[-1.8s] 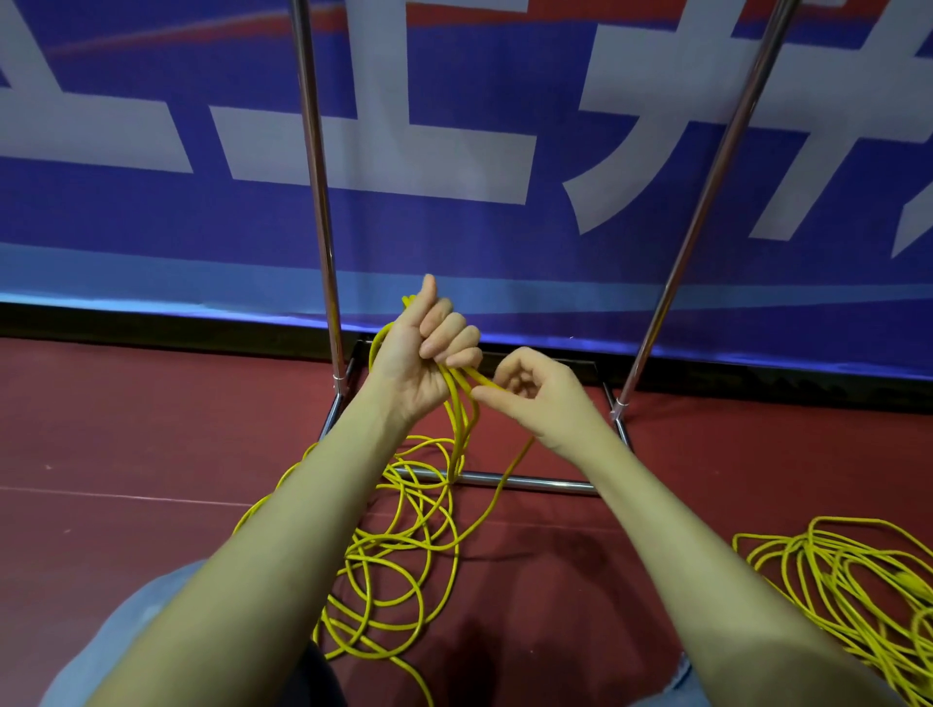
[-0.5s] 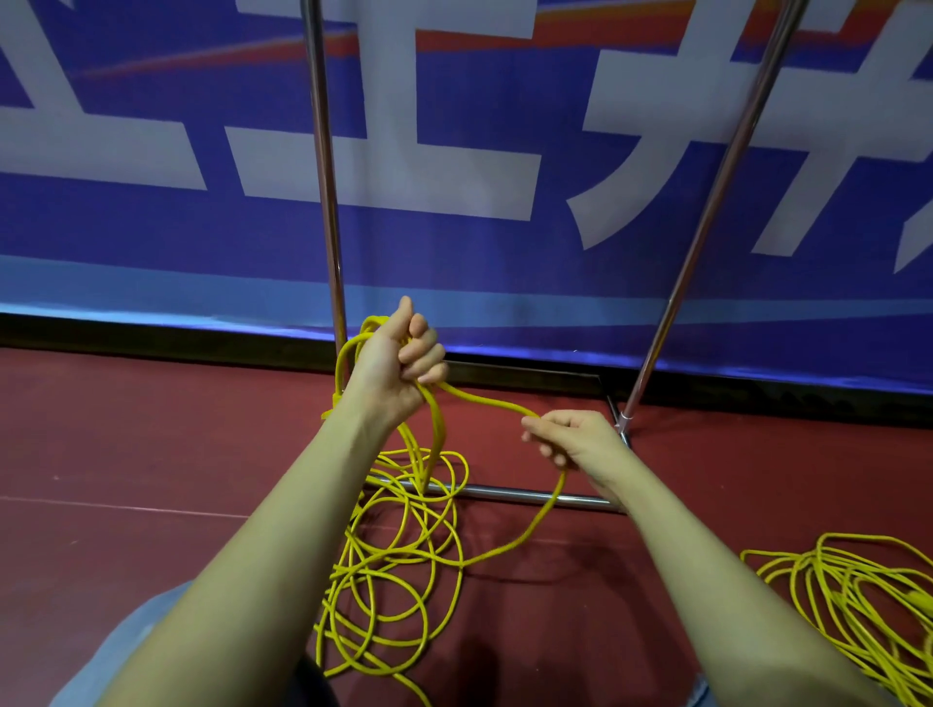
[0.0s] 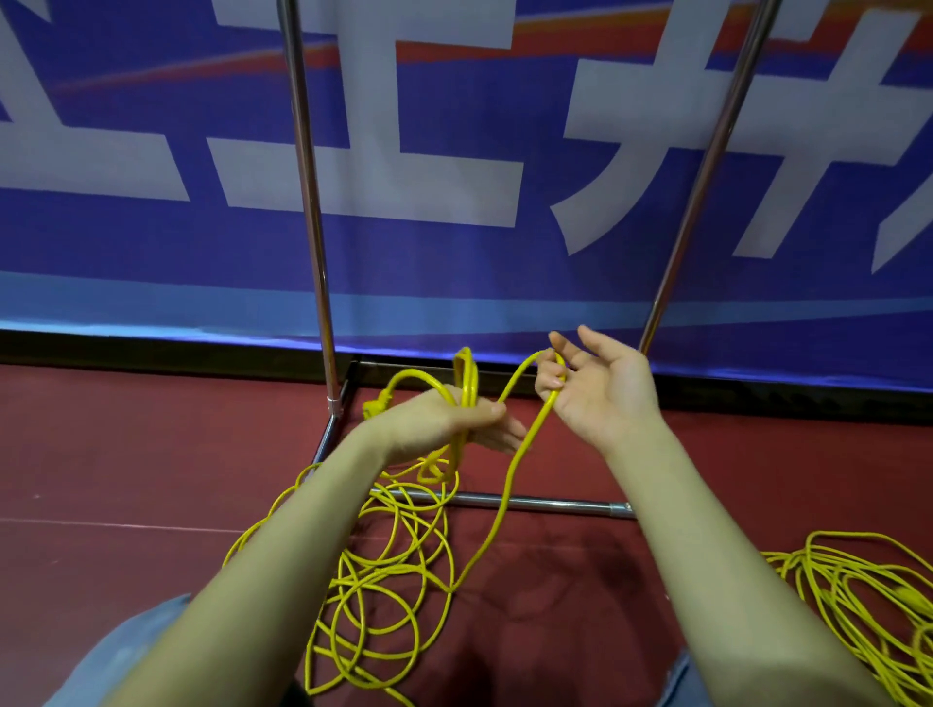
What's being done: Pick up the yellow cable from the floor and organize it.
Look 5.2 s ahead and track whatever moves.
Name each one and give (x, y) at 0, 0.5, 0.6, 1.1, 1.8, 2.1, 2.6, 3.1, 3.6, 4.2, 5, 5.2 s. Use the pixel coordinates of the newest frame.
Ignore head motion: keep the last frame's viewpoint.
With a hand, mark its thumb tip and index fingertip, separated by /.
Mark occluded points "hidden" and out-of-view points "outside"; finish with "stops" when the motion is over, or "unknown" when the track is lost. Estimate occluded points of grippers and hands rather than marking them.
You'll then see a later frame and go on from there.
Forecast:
yellow cable: (455, 445) (470, 429) (463, 430) (435, 439) (497, 458) (469, 432) (435, 443) (443, 445) (447, 446) (425, 442) (487, 461) (490, 456)
left hand: (503, 410)/(522, 438) (495, 356)/(507, 355) (473, 336)/(480, 332) (433, 330)/(463, 336) (544, 424)/(555, 424) (470, 333)/(474, 329) (450, 336)/(486, 355) (420, 316)/(452, 317) (437, 315)/(454, 320) (417, 299)/(433, 318) (546, 443)/(564, 465) (548, 416)/(554, 430)
right hand: (568, 330)/(548, 339) (556, 354)/(540, 373) (522, 377)/(509, 405) (497, 372)/(495, 376) (594, 331)/(567, 331) (501, 400)/(494, 407) (525, 348)/(513, 364) (506, 407)/(497, 426) (481, 405)/(479, 439) (501, 418)/(513, 443) (613, 322)/(576, 337) (620, 320)/(577, 332)

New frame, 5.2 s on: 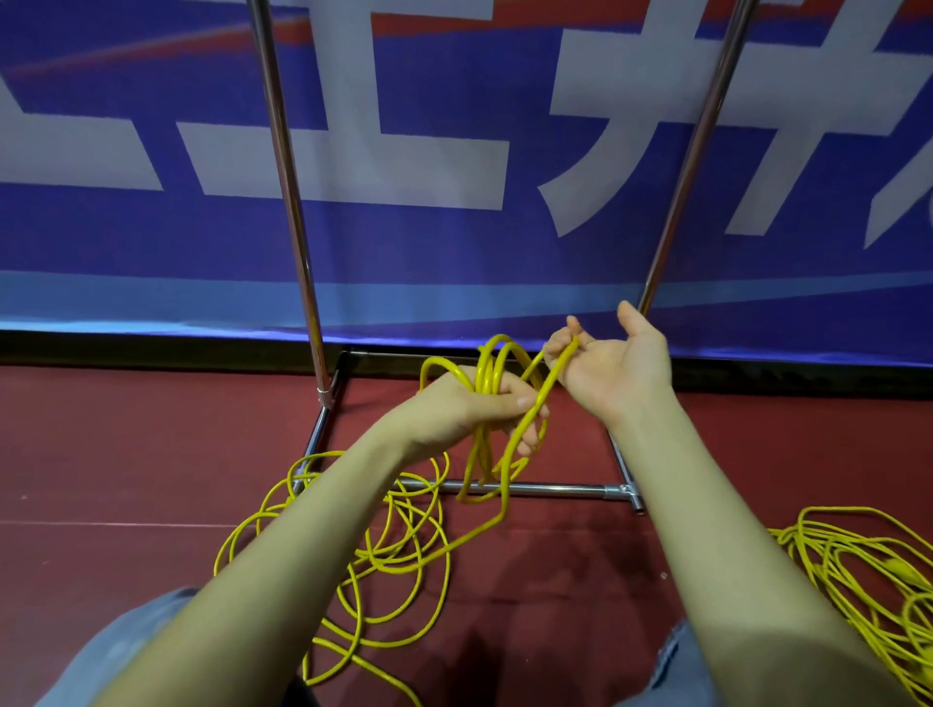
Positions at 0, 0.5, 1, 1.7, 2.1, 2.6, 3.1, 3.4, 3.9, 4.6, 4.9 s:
yellow cable: (478, 445) (443, 428) (423, 435) (456, 430) (432, 430) (437, 439) (420, 435) (430, 440) (436, 441) (433, 429) (429, 426)
left hand: (536, 402)/(542, 417) (431, 301)/(449, 301) (479, 381)/(501, 389) (475, 338)/(472, 327) (430, 318)/(442, 299) (468, 359)/(495, 363) (416, 318)/(434, 311) (439, 330)/(448, 323) (447, 333)/(450, 319) (429, 319)/(442, 301) (410, 307)/(419, 289)
right hand: (609, 301)/(565, 316) (483, 375)/(465, 386) (558, 314)/(541, 311) (525, 352)/(513, 360) (471, 381)/(465, 382) (522, 352)/(506, 366) (502, 391)/(501, 402) (473, 388)/(476, 409) (473, 383)/(473, 414) (468, 405)/(469, 432) (452, 419)/(452, 414)

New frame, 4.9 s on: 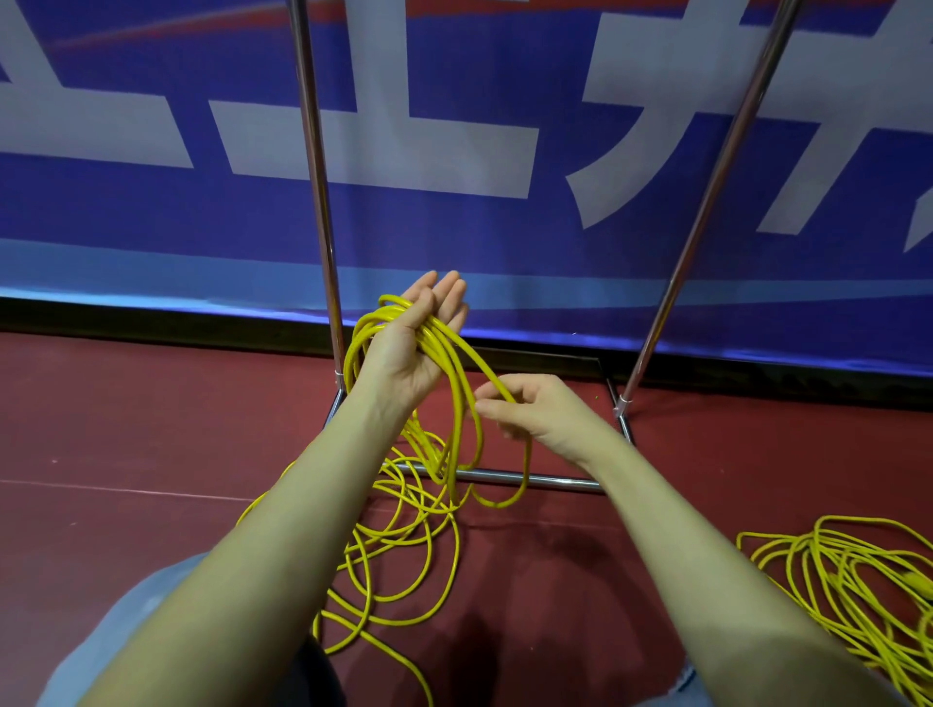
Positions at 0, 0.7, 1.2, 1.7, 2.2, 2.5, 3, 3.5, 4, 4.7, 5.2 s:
yellow cable: (449, 411) (446, 407) (446, 401) (455, 405) (435, 412) (475, 425) (478, 433) (461, 421) (441, 420) (482, 420) (442, 419)
left hand: (434, 292)/(445, 274) (408, 266)/(408, 248) (423, 279)/(446, 271) (439, 274)/(458, 274) (470, 299)/(482, 343) (534, 381)/(549, 417) (544, 427)/(560, 411) (482, 327)/(475, 323) (500, 378)/(522, 383) (502, 328)/(507, 317) (464, 321)/(484, 324)
right hand: (472, 405)/(472, 400) (474, 391)/(472, 404) (493, 398)/(483, 408) (522, 378)/(505, 387) (558, 352)/(562, 346) (592, 304)/(569, 319) (609, 285)/(563, 311) (507, 367)/(489, 381) (578, 306)/(561, 307) (549, 343)/(526, 363) (521, 343)/(510, 345)

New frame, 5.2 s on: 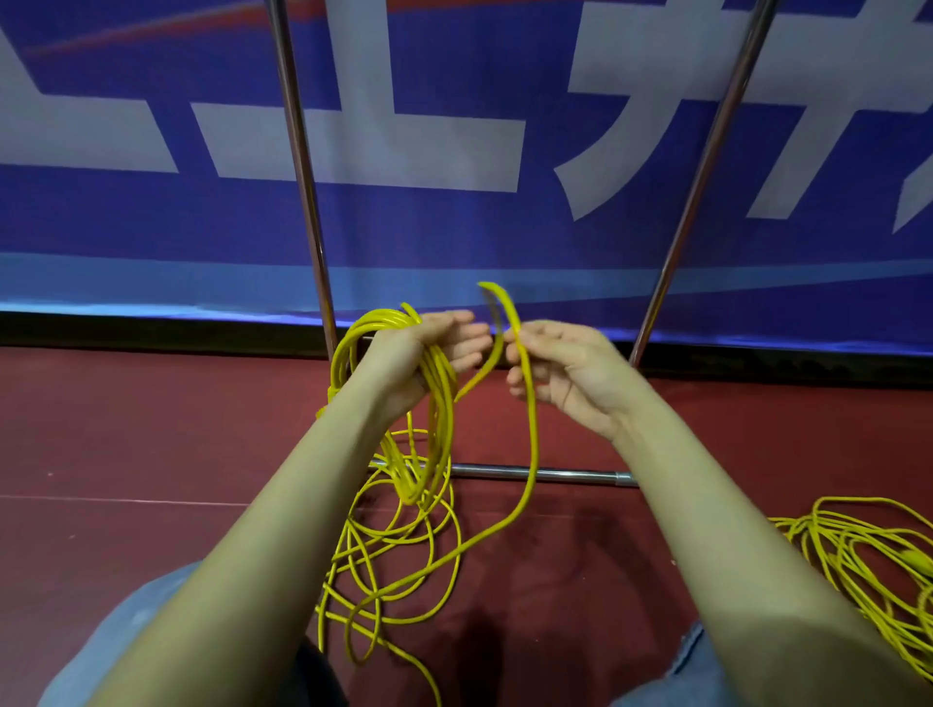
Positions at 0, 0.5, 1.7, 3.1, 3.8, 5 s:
yellow cable: (437, 415) (495, 437) (423, 423) (442, 408) (437, 395) (441, 407)
left hand: (456, 316)/(476, 319) (556, 415)/(583, 404) (451, 309)/(469, 335) (426, 279)/(430, 273) (407, 263)/(426, 239) (383, 275)/(380, 318)
right hand: (513, 337)/(502, 339) (590, 299)/(593, 301) (541, 337)/(536, 347) (463, 387)/(473, 406) (436, 409)/(448, 392) (453, 398)/(444, 402)

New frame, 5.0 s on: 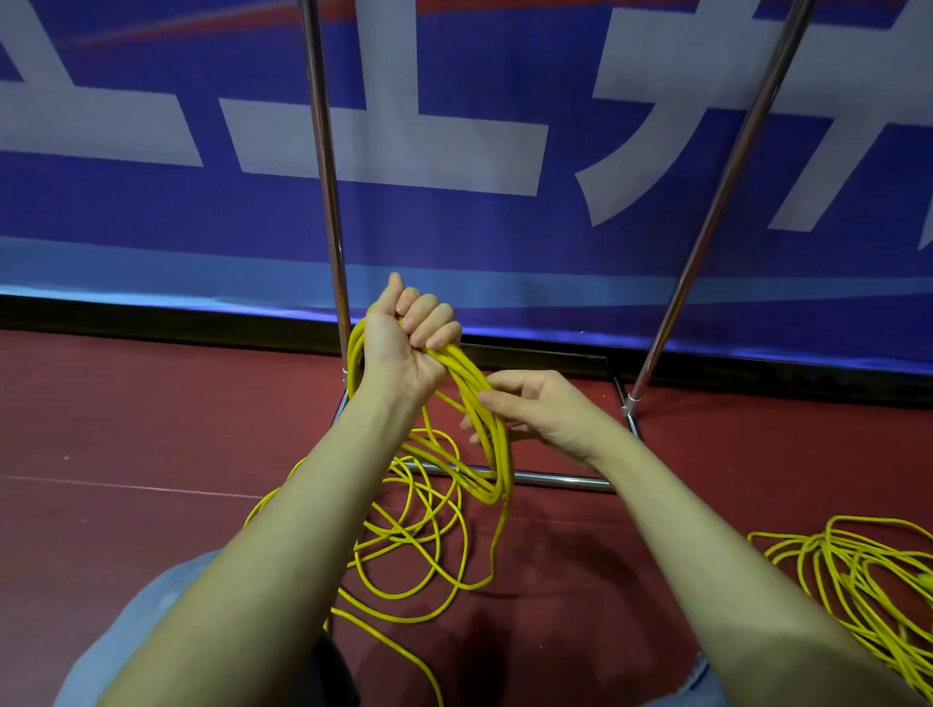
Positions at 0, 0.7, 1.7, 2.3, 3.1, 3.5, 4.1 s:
yellow cable: (459, 408) (440, 409) (494, 428) (459, 410) (499, 420) (462, 405) (472, 406)
left hand: (406, 274)/(403, 317) (393, 268)/(383, 307) (556, 407)/(565, 400) (477, 320)/(487, 300) (555, 369)/(559, 353) (466, 299)/(480, 278) (466, 296)/(479, 289)
right hand: (472, 399)/(462, 403) (517, 400)/(520, 420) (641, 281)/(579, 294) (525, 364)/(517, 370) (600, 313)/(589, 322) (519, 351)/(504, 356) (511, 368)/(503, 388)

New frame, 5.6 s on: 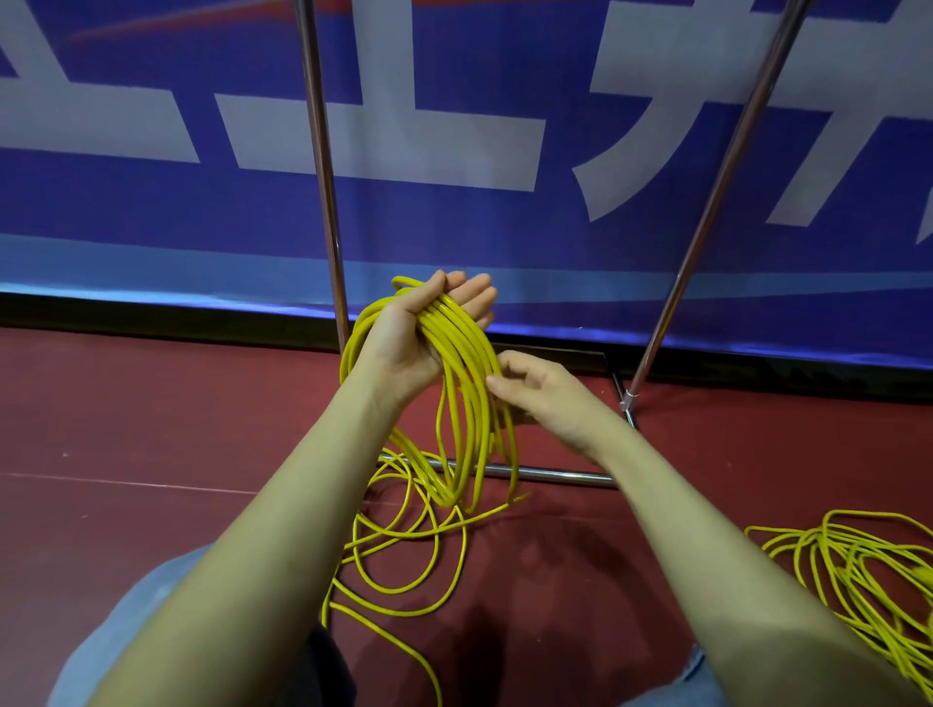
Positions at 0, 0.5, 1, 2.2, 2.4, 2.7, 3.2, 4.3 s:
yellow cable: (459, 396) (450, 392) (455, 395) (438, 396) (432, 396) (428, 400) (488, 427) (483, 426)
left hand: (448, 277)/(467, 277) (449, 277)/(481, 275) (443, 275)/(469, 269) (409, 265)/(422, 255) (419, 262)/(428, 286) (478, 297)/(477, 342) (551, 416)/(564, 417) (544, 420)/(557, 398)
right hand: (484, 380)/(476, 385) (518, 361)/(508, 370) (501, 379)/(491, 386) (492, 409)/(499, 429) (525, 382)/(544, 393) (571, 326)/(569, 329) (619, 284)/(577, 310) (588, 291)/(573, 295)

